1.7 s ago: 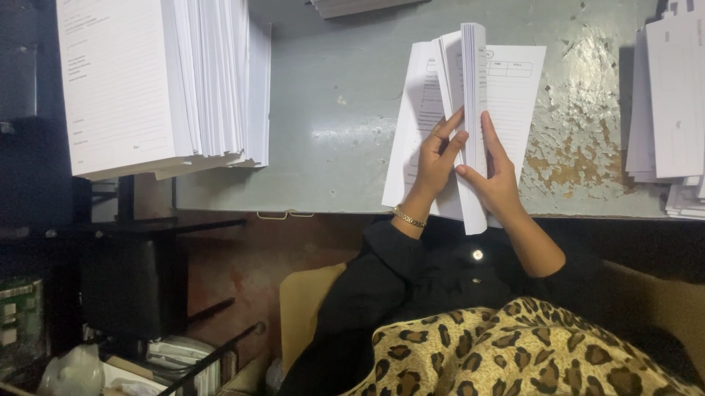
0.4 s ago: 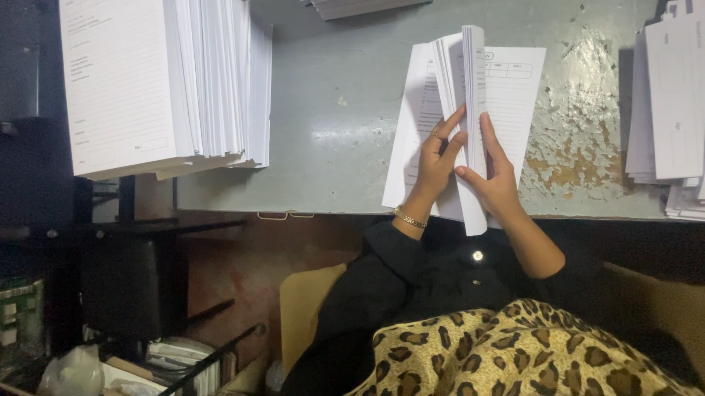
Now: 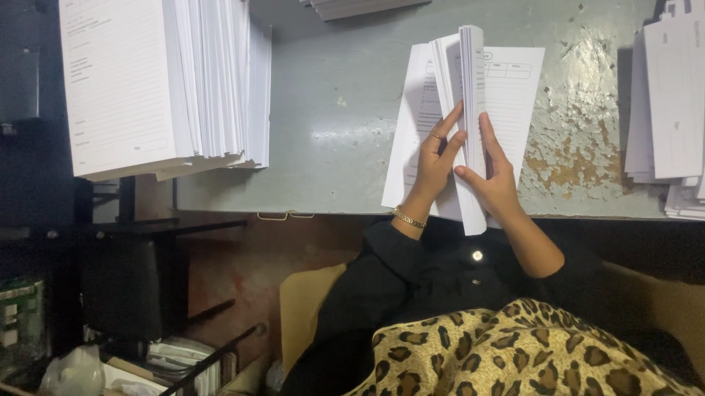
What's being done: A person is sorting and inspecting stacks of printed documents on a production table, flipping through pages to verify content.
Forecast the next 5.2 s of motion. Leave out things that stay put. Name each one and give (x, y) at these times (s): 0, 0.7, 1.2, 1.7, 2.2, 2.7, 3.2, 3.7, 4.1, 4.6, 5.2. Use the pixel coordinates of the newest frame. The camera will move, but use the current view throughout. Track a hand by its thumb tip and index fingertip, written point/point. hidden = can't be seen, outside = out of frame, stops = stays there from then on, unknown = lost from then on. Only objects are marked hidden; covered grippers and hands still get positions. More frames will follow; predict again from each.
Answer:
bundle of printed forms: (468, 128) (468, 128) (468, 129) (468, 132) (469, 150) (382, 226) (297, 273) (250, 226) (268, 193) (279, 181) (436, 195)
left hand: (463, 132)/(461, 102) (463, 132)/(463, 104) (460, 129)/(457, 98) (464, 129)/(455, 96) (440, 126)/(453, 101) (394, 274)/(401, 254) (306, 279)/(286, 265) (258, 258)/(250, 250) (277, 217)/(265, 218) (271, 215)/(264, 217) (391, 221)/(376, 209)
right hand: (450, 166)/(484, 112) (450, 168)/(483, 113) (449, 168)/(482, 113) (456, 165)/(495, 108) (511, 148)/(522, 118) (450, 200)/(457, 162) (365, 227)/(365, 205) (363, 170)/(371, 154) (346, 153)/(357, 145) (353, 155)/(355, 147) (503, 182)/(522, 173)

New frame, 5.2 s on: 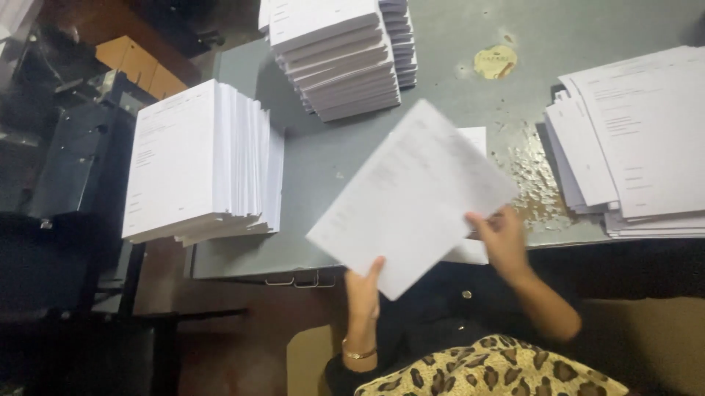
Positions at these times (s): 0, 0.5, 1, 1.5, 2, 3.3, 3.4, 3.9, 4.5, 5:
bundle of printed forms: (410, 198) (485, 180) (579, 157) stops
bundle of printed forms: hidden hidden hidden (153, 183) (149, 182) (178, 232) (248, 230) (375, 172) (425, 196) (425, 193)
left hand: (388, 257)/(375, 253) (391, 260)/(391, 233) (373, 261)/(370, 245) (255, 255)/(258, 246) (205, 215)/(197, 207) (66, 254)/(84, 212) (123, 231)/(142, 192) (382, 178)/(387, 164) (446, 260)/(448, 244) (446, 262)/(442, 249)

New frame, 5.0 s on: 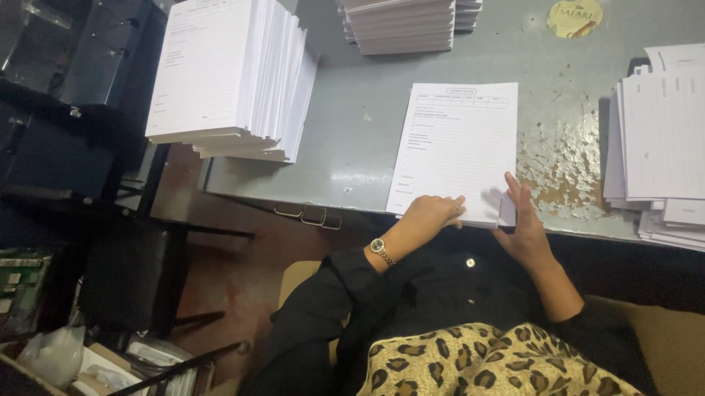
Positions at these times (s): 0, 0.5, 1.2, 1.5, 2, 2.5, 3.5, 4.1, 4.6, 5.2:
thin stack of printed forms: (456, 156) (456, 156) (440, 155) (437, 166) (413, 208) hidden hidden hidden hidden hidden
bundle of printed forms: (457, 152) (455, 148) (518, 202) (486, 174) (446, 139) (439, 153) (443, 163) stops
left hand: (460, 226)/(460, 213) (444, 188)/(448, 179) (398, 202)/(412, 196) (414, 231)/(423, 219) (376, 215)/(404, 216) (402, 214)/(402, 216) (236, 132)/(232, 119) (225, 123)/(221, 116) (225, 120)/(220, 116) (150, 117)/(170, 88)
right hand: (487, 221)/(525, 183) (482, 221)/(504, 191) (610, 205)/(584, 188) unknown

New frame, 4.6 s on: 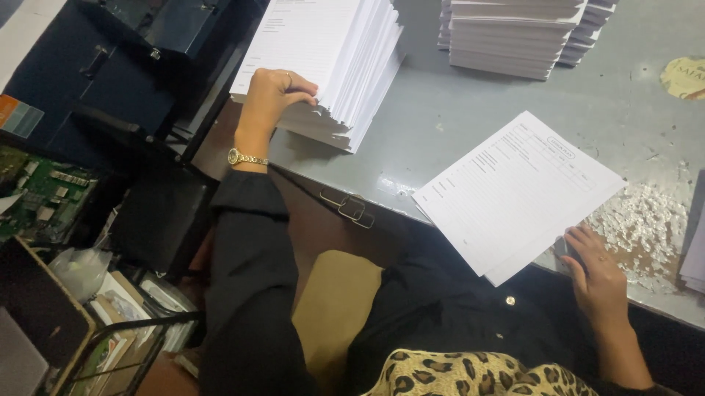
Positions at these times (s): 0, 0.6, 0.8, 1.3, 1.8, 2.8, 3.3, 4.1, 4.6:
bundle of printed forms: (297, 42) (297, 28) (280, 31) (466, 159) (518, 200) (513, 222) (512, 251) (546, 205) (554, 203)
left hand: (319, 100)/(316, 96) (249, 79)/(275, 56) (212, 36)/(228, 19) (424, 84)/(467, 76) (465, 229)/(487, 232) (459, 261)/(458, 250) (443, 241)/(440, 225) (470, 194)/(454, 173) (465, 195)/(455, 178)
right hand: (566, 257)/(566, 235) (575, 257)/(588, 227) (579, 257)/(604, 228) (596, 268)/(651, 238) (597, 263)/(655, 237) (640, 310)/(602, 302) (569, 296)/(567, 281) (589, 242)/(607, 227) (596, 242)/(618, 230)

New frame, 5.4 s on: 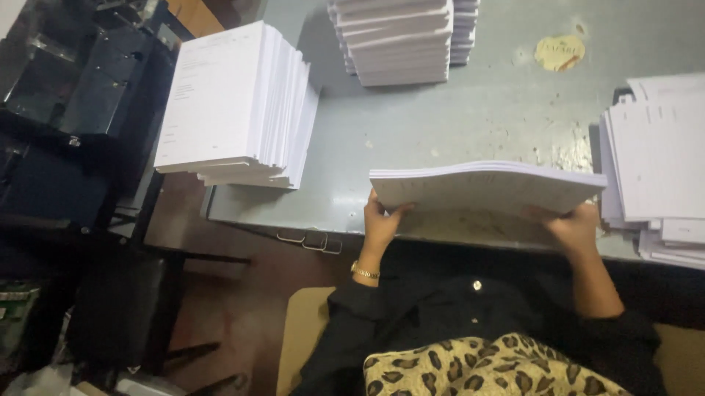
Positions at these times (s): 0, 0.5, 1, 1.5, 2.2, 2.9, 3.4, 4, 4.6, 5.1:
bundle of printed forms: (485, 189) (484, 191) (487, 188) (450, 193) (480, 222) (490, 228) (489, 235) (487, 237) (482, 211) (471, 181)
left hand: (413, 204)/(395, 186) (402, 203)/(398, 199) (402, 208)/(399, 211) (401, 230)/(394, 227) (375, 241)/(409, 244) (425, 255)/(433, 255) (428, 264)/(430, 264) (431, 269)/(422, 260) (425, 242)/(411, 228) (531, 378)/(574, 390)
right hand: (529, 212)/(543, 195) (524, 215)/(533, 204) (528, 212)/(536, 210) (517, 196)/(519, 196) (513, 267)/(511, 260) (541, 264)/(529, 259) (532, 267)/(528, 260) (528, 269)/(530, 264) (514, 240)/(527, 224) (501, 209)/(511, 197)

